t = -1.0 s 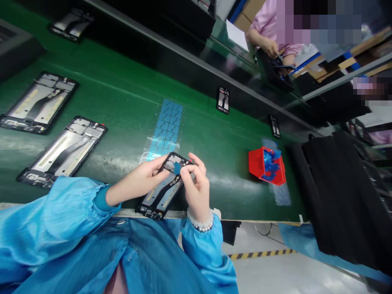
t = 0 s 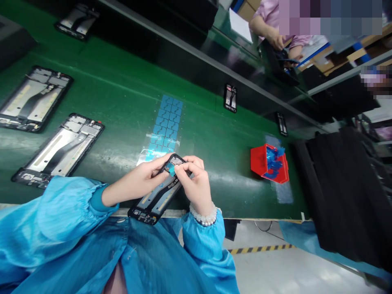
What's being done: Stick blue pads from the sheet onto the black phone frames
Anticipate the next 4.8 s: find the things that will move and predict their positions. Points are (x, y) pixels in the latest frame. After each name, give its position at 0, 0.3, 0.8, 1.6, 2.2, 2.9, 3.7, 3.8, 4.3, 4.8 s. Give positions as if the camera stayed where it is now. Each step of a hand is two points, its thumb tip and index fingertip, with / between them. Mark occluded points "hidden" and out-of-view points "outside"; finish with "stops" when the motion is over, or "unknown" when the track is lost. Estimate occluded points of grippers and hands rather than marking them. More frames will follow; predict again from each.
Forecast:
black phone frame: (159, 189) (160, 190) (163, 192) (166, 191) (169, 190) (172, 189) (161, 193) stops
left hand: (170, 172)/(175, 154) (170, 168)/(174, 160) (169, 167)/(173, 160) (167, 167)/(169, 157) (167, 169)/(168, 155) (166, 168)/(169, 153) (168, 167)/(173, 155) (167, 167)/(173, 153) (164, 180)/(176, 152) (165, 174)/(172, 148)
right hand: (177, 167)/(176, 175) (176, 169)/(175, 176) (175, 171)/(174, 176) (175, 170)/(174, 175) (176, 170)/(175, 177) (178, 172)/(188, 157) (174, 172)/(177, 168) (174, 172)/(178, 167) (176, 169)/(180, 167) (170, 170)/(165, 170)

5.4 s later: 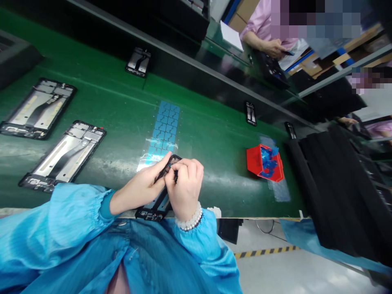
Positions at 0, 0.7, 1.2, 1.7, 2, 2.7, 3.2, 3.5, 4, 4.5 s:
black phone frame: (160, 189) (157, 180) (163, 181) (162, 170) (210, 95) (215, 92) stops
black phone frame: (138, 61) (138, 61) (138, 61) (138, 61) (138, 61) (138, 61) (138, 61) (138, 61) (138, 61) (146, 100)
small blue pad: hidden hidden hidden hidden hidden (149, 167) (168, 154) (165, 157) hidden hidden
left hand: (166, 176)/(171, 152) (160, 156)/(163, 150) (162, 161)/(165, 150) (152, 148)/(154, 138) (150, 150)/(153, 140) (152, 173)/(151, 167) (156, 162)/(162, 150) (160, 154)/(163, 151) (144, 142)/(140, 126) (134, 129)/(132, 122)
right hand: (173, 169)/(169, 170) (274, 155)/(275, 158) (171, 174)/(166, 159) (178, 179)/(177, 167) (214, 91)/(212, 93) (155, 167)/(152, 168) (175, 149)/(175, 155) (171, 154)/(171, 163) (167, 94)/(175, 94) unknown

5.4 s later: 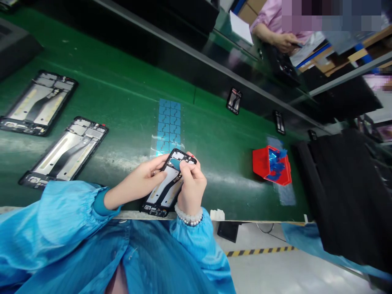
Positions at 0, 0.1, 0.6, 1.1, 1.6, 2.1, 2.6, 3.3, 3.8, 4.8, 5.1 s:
black phone frame: (168, 184) (167, 183) (167, 182) (168, 183) (168, 185) (173, 188) (170, 192) (168, 193) (164, 193) (156, 201) (155, 202)
left hand: (170, 173)/(175, 155) (170, 173)/(175, 154) (169, 172)/(175, 155) (172, 169)/(176, 158) (170, 165)/(171, 160) (170, 168)/(169, 160) (169, 164)/(174, 155) (168, 169)/(172, 150) unknown
right hand: (181, 163)/(178, 169) (181, 163)/(178, 169) (180, 163)/(177, 168) (179, 163)/(175, 168) (176, 165)/(174, 168) (176, 169)/(197, 154) (178, 168)/(188, 157) (184, 164)/(189, 154) (170, 169)/(169, 170) (172, 176)/(169, 168) (172, 178)/(167, 175)

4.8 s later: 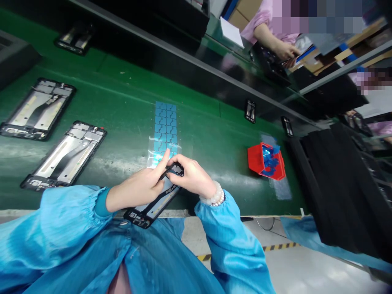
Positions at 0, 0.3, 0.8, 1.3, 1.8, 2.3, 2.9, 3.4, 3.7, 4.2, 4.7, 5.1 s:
black phone frame: (155, 196) (154, 197) (155, 198) (155, 197) (159, 194) (165, 182) (167, 186) (162, 189) (166, 184) (163, 171) (212, 93) (218, 89)
left hand: (161, 179)/(168, 150) (159, 180)/(168, 150) (160, 181)/(168, 152) (159, 180)/(167, 152) (165, 177)/(167, 148) (163, 171)/(166, 149) (166, 161)/(158, 165) (165, 157)/(160, 161) (169, 162)/(169, 159) (163, 154)/(161, 149) (157, 161)/(158, 147) (157, 167)/(158, 161)
right hand: (170, 174)/(167, 167) (170, 177)/(166, 174) (169, 177)/(167, 171) (171, 176)/(166, 170) (168, 171)/(167, 175) (206, 176)/(202, 177) (277, 161)/(279, 158) (170, 179)/(177, 168) (178, 175)/(181, 166) (168, 185)/(169, 172) (215, 95)/(210, 97) (173, 154)/(169, 155)

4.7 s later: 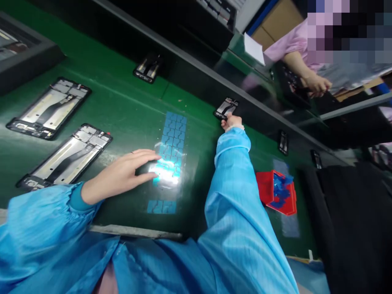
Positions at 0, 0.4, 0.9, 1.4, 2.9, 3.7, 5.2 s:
black phone frame: (227, 109) (237, 117) stops
black phone frame: (149, 67) (149, 67) (149, 67) (149, 67) (147, 93) (152, 205) (153, 205)
small blue pad: hidden hidden (160, 172) (172, 175) hidden (167, 174) (166, 176)
left hand: (158, 176)/(162, 159) (157, 179)/(159, 172) (161, 175)/(162, 169) (164, 185)/(173, 164) (123, 133)/(133, 127) (165, 180)/(173, 166) (164, 174)/(164, 176)
right hand: (229, 110)/(224, 111) (176, 170)/(172, 169) (163, 175)/(160, 173) (175, 177)/(175, 181) (154, 123)/(183, 91) (175, 175)/(171, 179) (169, 177)/(166, 179)

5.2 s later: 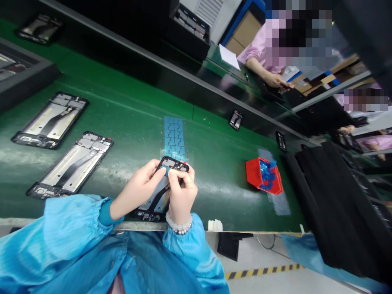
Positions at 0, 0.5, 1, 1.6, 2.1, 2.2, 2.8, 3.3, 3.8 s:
left hand: (166, 169)/(166, 172) (163, 170)/(165, 168) (162, 171)/(165, 168) (162, 171)/(165, 161) (166, 182)/(171, 161) (165, 181)/(171, 161) (165, 179)/(169, 159) (166, 176)/(168, 157) (164, 164)/(161, 166)
right hand: (171, 172)/(168, 175) (171, 174)/(168, 178) (171, 174)/(178, 166) (171, 176)/(181, 164) (171, 171)/(184, 168) (175, 172)/(184, 167) (170, 175)/(165, 174) (183, 177)/(179, 179) unknown

